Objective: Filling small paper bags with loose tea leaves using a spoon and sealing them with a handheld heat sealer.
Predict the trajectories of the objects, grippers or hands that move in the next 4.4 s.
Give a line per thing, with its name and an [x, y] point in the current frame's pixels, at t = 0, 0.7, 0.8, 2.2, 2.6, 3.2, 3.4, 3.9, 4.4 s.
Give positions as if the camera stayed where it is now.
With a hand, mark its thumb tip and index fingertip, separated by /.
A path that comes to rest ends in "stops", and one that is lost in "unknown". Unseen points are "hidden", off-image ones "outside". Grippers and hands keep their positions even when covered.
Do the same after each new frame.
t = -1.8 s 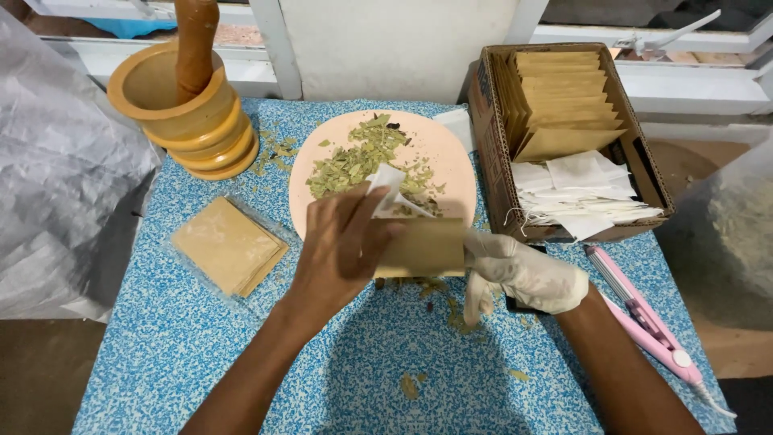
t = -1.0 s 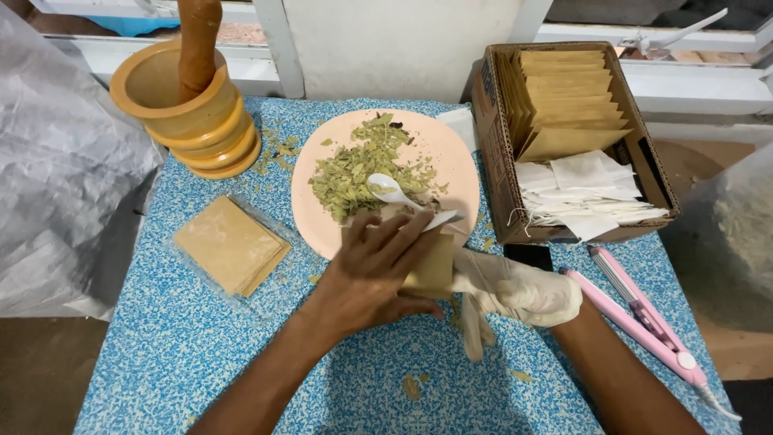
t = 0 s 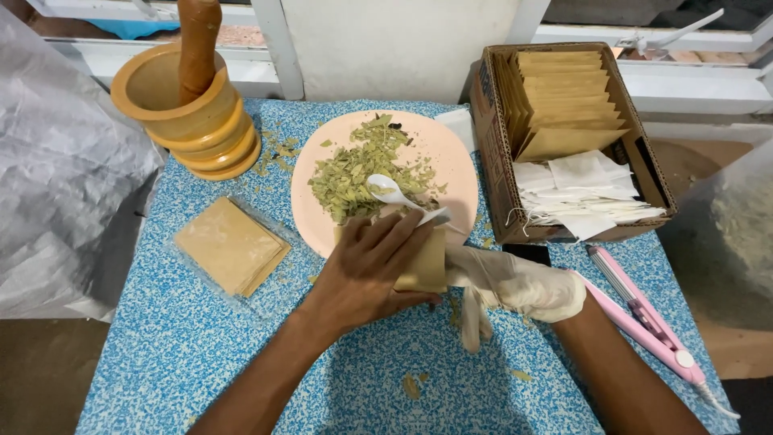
brown paper pouch: [408, 256] [403, 251] [402, 248] [406, 255] [406, 255] [406, 254] [405, 254] [397, 245] [424, 285]
white tea bag: [432, 216] [426, 209] [423, 204] [429, 214] [429, 214] [429, 213] [428, 213] [418, 199] [453, 243]
left hand: [443, 302]/[436, 224] [442, 294]/[432, 213] [441, 287]/[424, 211] [448, 290]/[433, 219] [447, 291]/[432, 221] [447, 293]/[431, 220] [445, 292]/[431, 218] [432, 282]/[417, 206] [449, 329]/[460, 252]
right hand: [511, 292]/[419, 254] [497, 301]/[424, 243] [497, 302]/[422, 241] [494, 296]/[430, 247] [494, 296]/[427, 246] [496, 296]/[427, 247] [489, 302]/[432, 243] [477, 219]/[459, 203] [448, 249]/[441, 213]

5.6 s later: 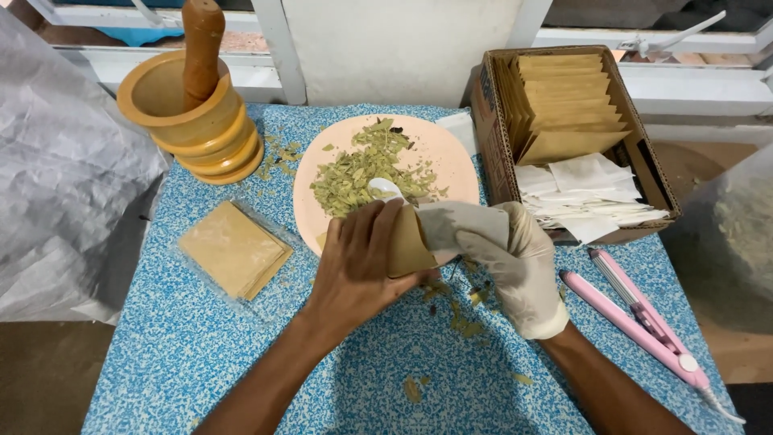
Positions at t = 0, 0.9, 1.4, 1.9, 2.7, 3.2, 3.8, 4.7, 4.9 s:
brown paper pouch: [396, 242] [390, 238] [391, 239] [393, 241] [397, 248] [396, 248] [389, 259] [415, 289] [414, 286]
white tea bag: [463, 228] [455, 233] [447, 230] [441, 236] [438, 238] [433, 243] [424, 261] hidden hidden
left hand: [436, 277]/[402, 201] [429, 274]/[398, 197] [418, 273]/[403, 198] [417, 274]/[405, 201] [431, 282]/[415, 209] [426, 287]/[412, 210] [426, 313]/[419, 222] [436, 350]/[446, 249] [434, 348]/[442, 244]
right hand: [451, 242]/[463, 217] [450, 263]/[454, 224] [449, 259]/[461, 207] [438, 245]/[448, 209] [437, 249]/[442, 223] [445, 252]/[441, 224] [439, 272]/[415, 265] [423, 302]/[441, 301] [428, 301]/[429, 306]

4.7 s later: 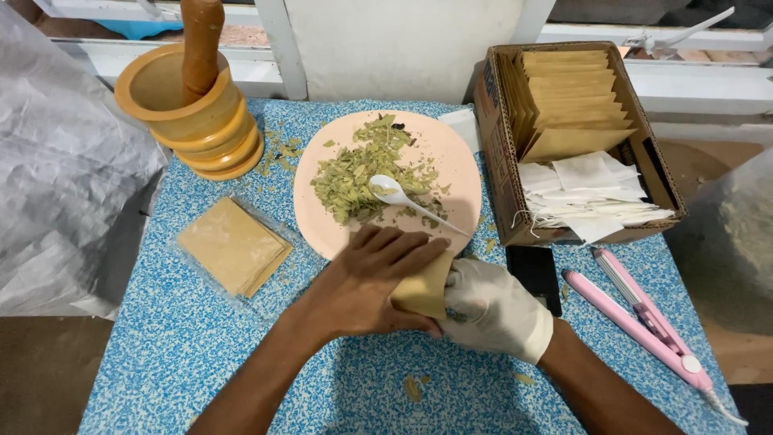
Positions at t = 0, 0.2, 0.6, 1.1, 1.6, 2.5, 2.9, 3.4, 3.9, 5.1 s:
brown paper pouch: [417, 286] [415, 284] [421, 292] [400, 260] [399, 256] [403, 261] [405, 261] [402, 251] [404, 250] [423, 235]
left hand: [438, 348]/[449, 247] [436, 347]/[444, 241] [445, 355]/[456, 255] [432, 326]/[431, 220] [433, 318]/[428, 219] [435, 326]/[434, 217] [435, 324]/[429, 224] [435, 307]/[417, 207] [445, 293]/[418, 210] [421, 237]/[415, 225]
right hand: [424, 300]/[442, 299] [430, 299]/[431, 304] [426, 304]/[441, 308] [437, 288]/[424, 284] [444, 252]/[432, 238] [444, 266]/[413, 258] [441, 269]/[437, 288] [446, 268]/[428, 245] [431, 274]/[433, 228] [458, 233]/[459, 211]

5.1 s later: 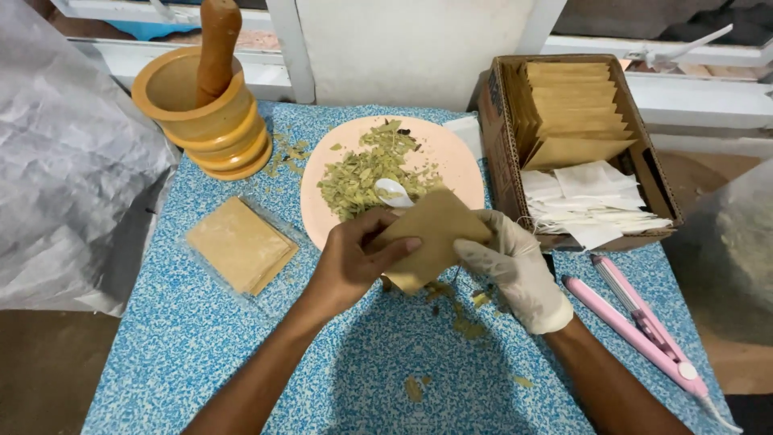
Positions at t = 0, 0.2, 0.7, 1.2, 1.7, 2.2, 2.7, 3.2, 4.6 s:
brown paper pouch: [428, 239] [437, 241] [437, 258] [438, 267] [437, 277] [439, 279] [440, 269] [423, 278] [426, 266]
left hand: [426, 241]/[421, 229] [430, 252]/[419, 244] [431, 252]/[425, 257] [431, 244]/[428, 259] [435, 257]/[431, 267] [427, 247]/[417, 265] [422, 242]/[420, 246] [411, 237]/[410, 232] [418, 246]/[418, 244]
right hand: [462, 237]/[463, 217] [419, 262]/[422, 246] [429, 268]/[436, 252] [433, 260]/[436, 240] [447, 268]/[435, 261] [445, 271]/[439, 242] [442, 256]/[447, 239] [436, 271]/[441, 256] [445, 258]/[445, 236]

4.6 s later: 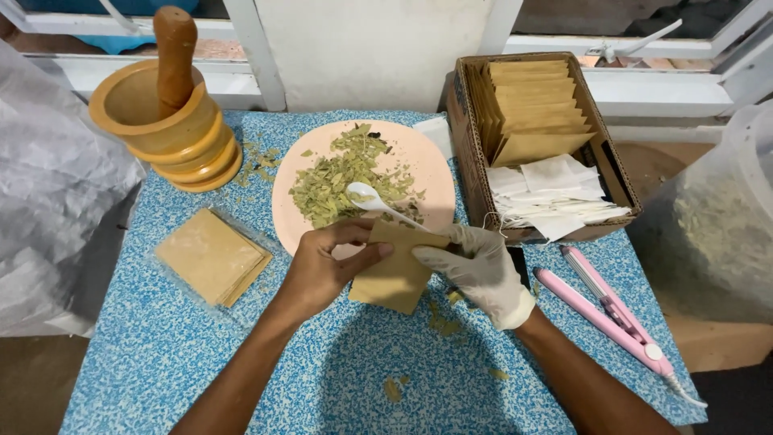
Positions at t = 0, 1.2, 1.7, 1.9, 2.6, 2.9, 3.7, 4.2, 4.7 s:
brown paper pouch: [397, 266] [363, 240] [396, 272] [402, 280] [401, 263] [392, 258] [397, 267] [388, 263] [385, 271]
pink handheld heat sealer: [611, 318] [611, 318] [611, 318] [611, 318] [611, 318] [611, 318] [642, 299] [549, 291] [441, 251]
left hand: [386, 247]/[387, 244] [349, 223]/[350, 224] [381, 257]/[387, 255] [389, 254]/[396, 255] [391, 248]/[396, 246] [381, 239]/[384, 236] [384, 248]/[391, 249] [373, 242]/[382, 239] [378, 246]/[394, 237]
right hand: [416, 257]/[416, 236] [431, 234]/[426, 226] [416, 255]/[411, 246] [417, 257]/[412, 247] [410, 249]/[411, 231] [493, 257]/[489, 241] [624, 304]/[643, 268] [528, 307]/[528, 252] [410, 272]/[408, 210]

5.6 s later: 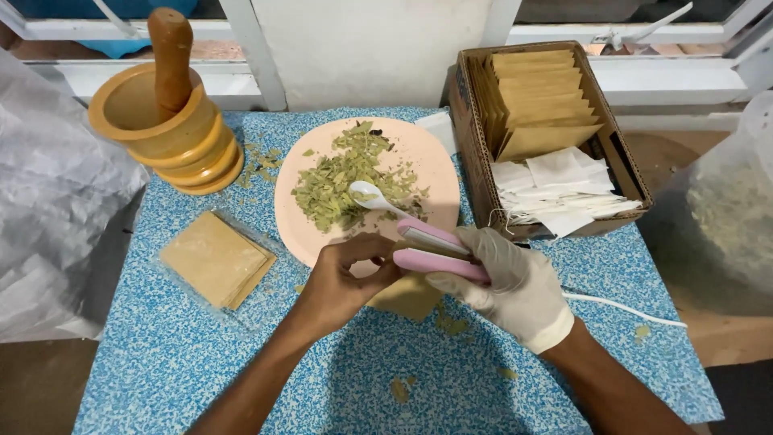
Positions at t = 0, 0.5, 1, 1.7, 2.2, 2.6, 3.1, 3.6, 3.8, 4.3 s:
brown paper pouch: [408, 279] [409, 277] [409, 276] [409, 276] [410, 276] [411, 272] [410, 271] [415, 265] [415, 267] [413, 282]
pink handheld heat sealer: [460, 260] [460, 264] [460, 262] [461, 263] [463, 263] [467, 263] [466, 261] [473, 252] [475, 253] [453, 269]
left hand: [403, 263]/[413, 252] [400, 266]/[409, 247] [399, 265]/[408, 251] [399, 266]/[408, 252] [399, 266]/[407, 255] [402, 263]/[408, 257] [414, 277]/[411, 270] [403, 271]/[395, 275] [404, 274]/[400, 270] [408, 283]/[405, 243]
right hand: [435, 279]/[431, 235] [433, 281]/[433, 241] [433, 281]/[438, 243] [433, 281]/[429, 241] [432, 280]/[428, 240] [441, 276]/[446, 248] [437, 275]/[446, 246] [439, 265]/[448, 241] [444, 265]/[452, 243] [466, 257]/[445, 239]

